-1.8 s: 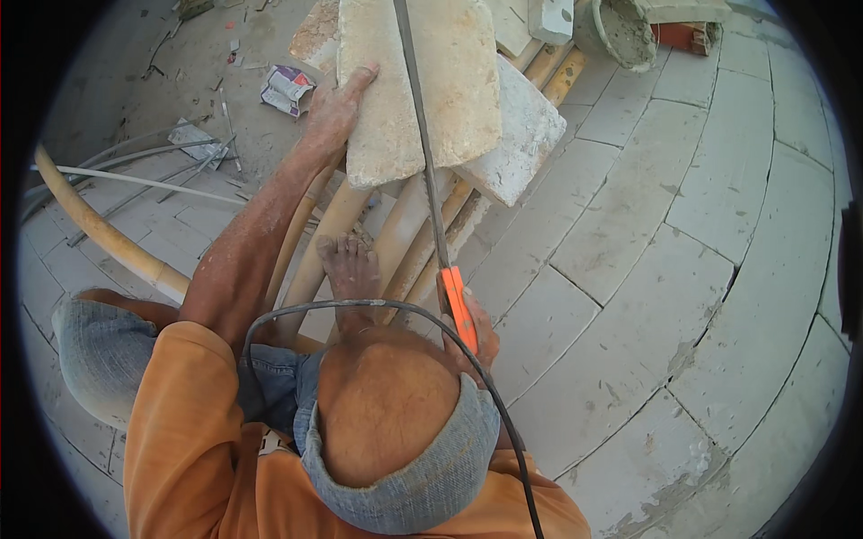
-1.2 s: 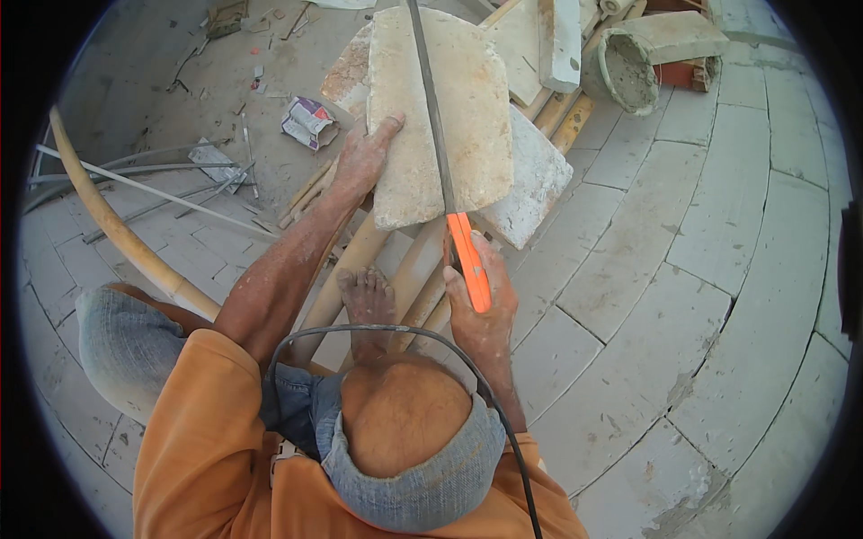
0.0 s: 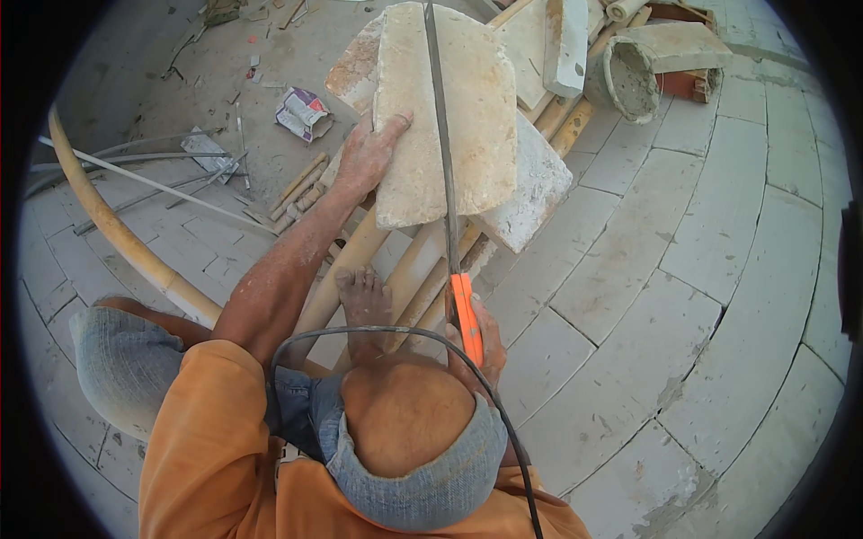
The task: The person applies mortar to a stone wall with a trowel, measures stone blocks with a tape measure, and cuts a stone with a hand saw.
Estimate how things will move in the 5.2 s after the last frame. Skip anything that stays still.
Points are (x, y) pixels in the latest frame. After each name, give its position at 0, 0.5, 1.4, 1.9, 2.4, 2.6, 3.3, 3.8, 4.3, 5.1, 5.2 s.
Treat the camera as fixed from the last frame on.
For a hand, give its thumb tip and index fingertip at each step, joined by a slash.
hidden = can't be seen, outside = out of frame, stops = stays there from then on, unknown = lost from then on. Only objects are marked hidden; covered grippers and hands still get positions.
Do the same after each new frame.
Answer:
hand saw with orange handle: (448, 182) (430, 219) (435, 205) (418, 207) (419, 237) (432, 215) (436, 136) (426, 182) (424, 235) (418, 228) (420, 224)
beige stone slab: (446, 116) (425, 127) (415, 119) (415, 119) (412, 120) (424, 117) (437, 109) (424, 111) (426, 118) (413, 121) (414, 120)
left hand: (403, 118)/(391, 113) (391, 115)/(380, 119) (388, 104)/(377, 106) (387, 102)/(374, 108) (384, 96)/(368, 102) (388, 105)/(375, 115) (391, 105)/(387, 109) (387, 102)/(378, 104) stops
right hand: (452, 317)/(474, 288) (442, 350)/(457, 332) (433, 324)/(452, 298) (430, 349)/(445, 329) (437, 360)/(452, 341) (438, 344)/(455, 319) (449, 261)/(469, 223) (443, 324)/(461, 295) (432, 352)/(446, 330) (437, 355)/(449, 342) (437, 348)/(450, 334)

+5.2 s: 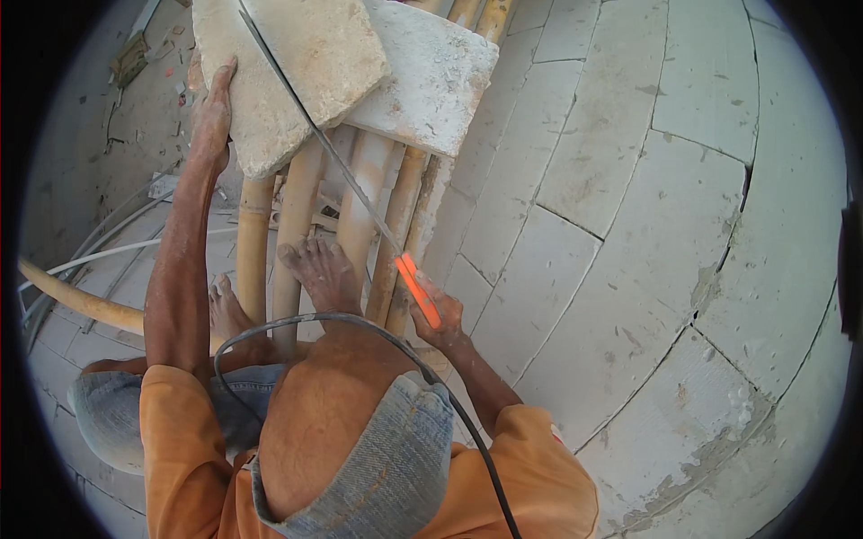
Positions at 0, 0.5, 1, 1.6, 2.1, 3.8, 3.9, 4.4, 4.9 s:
hand saw with orange handle: (341, 167) (401, 129) (439, 1) (482, 7) (480, 10) (552, 61) (538, 47) (385, 33) (328, 64)
beige stone slab: (289, 67) (290, 45) (269, 55) (273, 54) (281, 51) (326, 67) (325, 62) (281, 59) (286, 60)
left hand: (238, 63)/(245, 72) (231, 72)/(233, 71) (231, 119)/(226, 94) (207, 54)/(225, 31) (234, 41)/(230, 32) (268, 146)/(267, 153) (300, 123)/(301, 122) (235, 96)/(230, 99) (252, 125)/(246, 135)
right hand: (408, 294)/(414, 275) (446, 319)/(461, 295) (432, 162)/(451, 134) (479, 167)/(498, 143) (472, 171)/(490, 147) (505, 202)/(542, 181) (496, 197)/(536, 175) (423, 225)/(454, 178) (386, 238)/(416, 185)

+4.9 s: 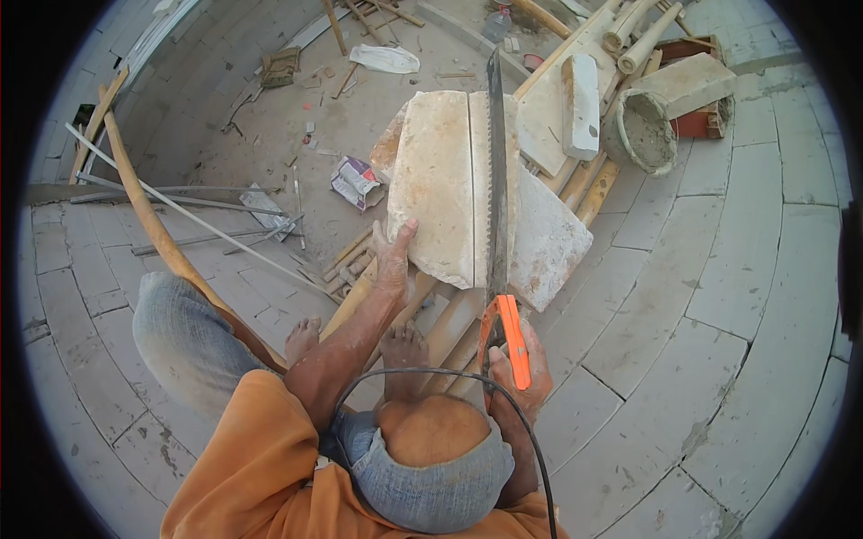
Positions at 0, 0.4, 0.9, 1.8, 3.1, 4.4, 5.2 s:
hand saw with orange handle: (498, 218) (481, 228) (478, 242) (484, 255) (496, 255) (486, 262) (485, 284)
beige stone slab: (452, 186) (453, 185) (453, 187) (463, 190) (471, 178) (469, 175) (465, 182)
left hand: (414, 223)/(394, 223) (438, 235)/(434, 227) (440, 237)/(441, 228) (446, 242)/(438, 226) (460, 230)/(449, 217) (446, 220)/(440, 210) (450, 216)/(441, 207)
right hand: (494, 350)/(521, 323) (482, 352)/(511, 326) (477, 366)/(510, 336) (473, 371)/(502, 340) (494, 371)/(521, 344) (472, 364)/(494, 333) (474, 392)/(498, 367)

